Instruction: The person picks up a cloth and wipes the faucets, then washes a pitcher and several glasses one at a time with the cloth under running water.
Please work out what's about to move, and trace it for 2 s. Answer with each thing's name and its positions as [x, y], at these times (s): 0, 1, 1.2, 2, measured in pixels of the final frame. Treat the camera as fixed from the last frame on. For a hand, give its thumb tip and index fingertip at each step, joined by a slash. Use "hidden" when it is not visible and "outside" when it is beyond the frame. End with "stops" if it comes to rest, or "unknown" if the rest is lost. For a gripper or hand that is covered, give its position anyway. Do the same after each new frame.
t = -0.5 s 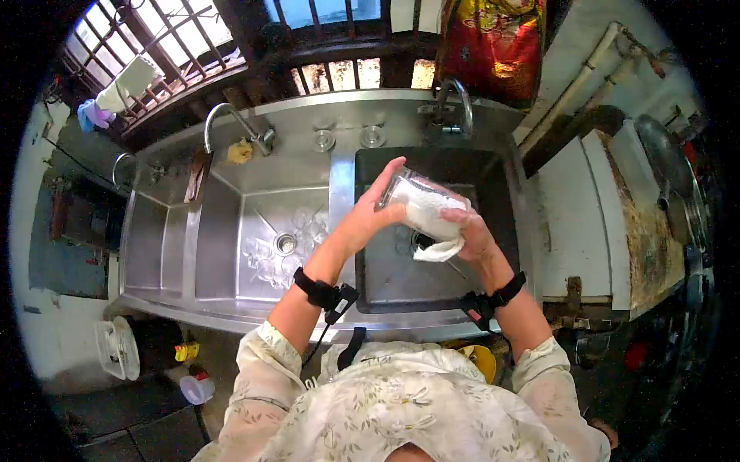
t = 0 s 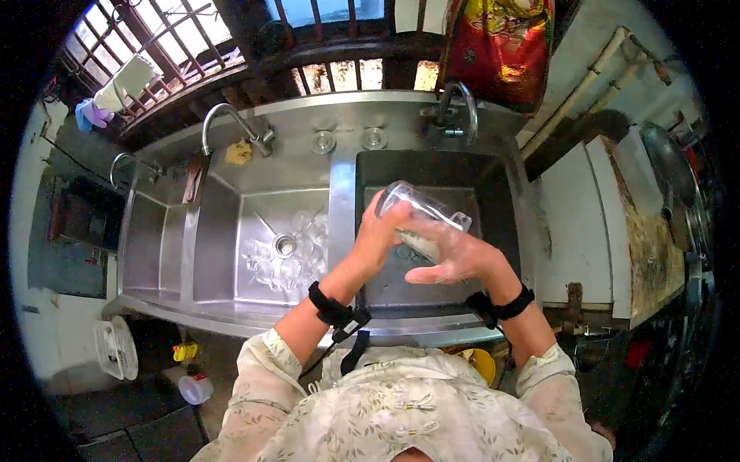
clear pitcher with handle: [423, 219] [391, 213] [391, 212] [389, 198]
white cloth: [419, 241] hidden hidden [393, 201]
left hand: [406, 200]/[405, 191] [391, 171]/[394, 160] [394, 165]/[396, 161] [376, 161]/[373, 164]
right hand: [415, 273]/[397, 215] [406, 268]/[369, 218] [402, 260]/[367, 222] [403, 192]/[386, 161]

